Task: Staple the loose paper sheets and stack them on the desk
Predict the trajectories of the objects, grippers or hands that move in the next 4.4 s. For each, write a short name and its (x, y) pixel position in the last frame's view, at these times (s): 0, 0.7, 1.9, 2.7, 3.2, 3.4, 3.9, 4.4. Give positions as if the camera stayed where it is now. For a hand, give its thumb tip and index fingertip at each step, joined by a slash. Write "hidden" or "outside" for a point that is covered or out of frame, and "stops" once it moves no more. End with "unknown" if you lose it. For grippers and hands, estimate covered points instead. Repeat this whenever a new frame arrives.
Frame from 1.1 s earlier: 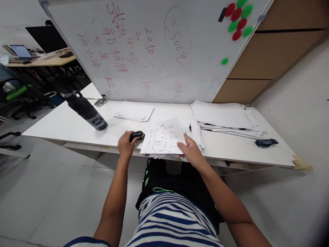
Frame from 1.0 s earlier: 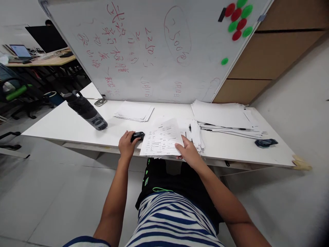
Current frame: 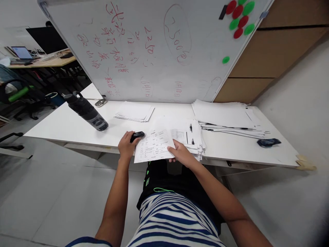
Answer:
black stapler: (136, 136) (129, 139) (137, 138) (137, 137) (131, 135) stops
paper sheets with printed table: (154, 146) (157, 144) (167, 138) (175, 134) stops
left hand: (139, 138)/(135, 132) (148, 120)/(144, 120) (131, 133)/(132, 138) (130, 132)/(131, 136) (132, 124)/(131, 124) (140, 119)/(137, 117) (143, 118)/(141, 117) (139, 113)/(138, 115)
right hand: (167, 146)/(164, 139) (170, 144)/(170, 134) (188, 137)/(185, 140) (205, 133)/(212, 129) (207, 136)/(213, 130) stops

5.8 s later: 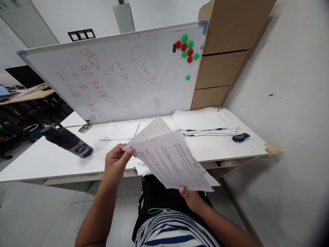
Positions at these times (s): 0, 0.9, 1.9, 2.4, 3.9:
paper sheets with dense text lines: (169, 156) (160, 139) (161, 148) (157, 152) (154, 151)
left hand: (130, 150)/(129, 153) (149, 145)/(150, 141) (147, 150)/(146, 145) (140, 153)/(140, 146) (120, 155)/(115, 152)
right hand: (177, 186)/(166, 178) (171, 141)/(170, 135) (177, 140)/(174, 138) (174, 146)/(173, 146) (164, 145)/(162, 145)

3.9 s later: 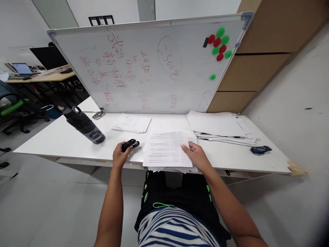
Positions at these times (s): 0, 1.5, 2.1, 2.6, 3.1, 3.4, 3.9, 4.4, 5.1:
paper sheets with dense text lines: (168, 149) (151, 153) (151, 154) (153, 154) (150, 154) (151, 155) (169, 142) (169, 146) (172, 144)
left hand: (131, 146)/(127, 143) (134, 149)/(131, 144) (135, 131)/(135, 133) (145, 135)/(142, 136) unknown
right hand: (181, 144)/(177, 144) (163, 147)/(161, 146) (164, 147)/(162, 144) (164, 146)/(162, 143) (164, 147)/(164, 148) (165, 146)/(166, 150) (189, 141)/(186, 140) (191, 142)/(187, 140) (204, 146)/(207, 137)

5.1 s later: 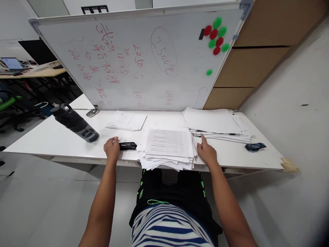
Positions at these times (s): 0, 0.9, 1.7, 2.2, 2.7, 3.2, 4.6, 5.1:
paper sheets with dark corner mark: hidden (128, 120) (128, 120) (134, 123) (163, 133) (169, 133) (160, 127) (155, 136)
left hand: (116, 137)/(118, 138) (139, 127)/(137, 125) (136, 127)/(136, 125) (133, 121)/(132, 123) (148, 125)/(141, 128) (160, 133)/(159, 127) (153, 133)/(150, 129) (143, 143)/(144, 138)
right hand: (199, 144)/(202, 135) (198, 144)/(200, 135) (198, 144)/(199, 135) (199, 143)/(200, 135) (188, 144)/(196, 124) (185, 134)/(183, 132) (176, 145)/(176, 135) (170, 144)/(169, 140)

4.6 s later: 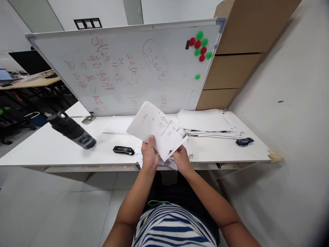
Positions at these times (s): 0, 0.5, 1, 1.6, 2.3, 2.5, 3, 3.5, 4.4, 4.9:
paper sheets with dark corner mark: (157, 129) (152, 138) (153, 150) (144, 150) (145, 153) (145, 152) (147, 153) (144, 153) (162, 140) (165, 134)
left hand: (150, 135)/(147, 132) (141, 145)/(142, 141) (127, 149)/(123, 144) (126, 149)/(122, 144) (115, 132)/(123, 134) (123, 125)/(126, 126) (138, 133)/(132, 131) (114, 140)/(118, 137) (121, 142)/(122, 144) (121, 142)/(122, 144)
right hand: (172, 144)/(172, 136) (167, 144)/(166, 141) (165, 149)/(162, 148) (155, 149)/(152, 145) (154, 147)/(152, 147) (154, 148)/(152, 147) (153, 148)/(152, 146) (153, 149)/(152, 147) (175, 140)/(174, 139) (179, 137)/(178, 134)

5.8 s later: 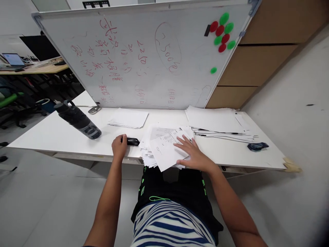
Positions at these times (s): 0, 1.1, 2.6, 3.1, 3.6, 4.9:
paper sheets with dark corner mark: (170, 149) (170, 141) (170, 141) (170, 141) hidden hidden
mostly blank paper sheets: hidden (129, 119) (140, 105) (196, 118) (185, 129) (171, 141)
left hand: (124, 136)/(126, 136) (127, 129)/(127, 129) (141, 108)/(139, 111) (172, 111)/(168, 116) (160, 139)/(153, 136) (157, 137)/(157, 134)
right hand: (177, 160)/(172, 145) (195, 138)/(194, 135) (197, 137)/(194, 135) (207, 148)/(193, 142) (204, 138)/(198, 135) (186, 143)/(184, 142)

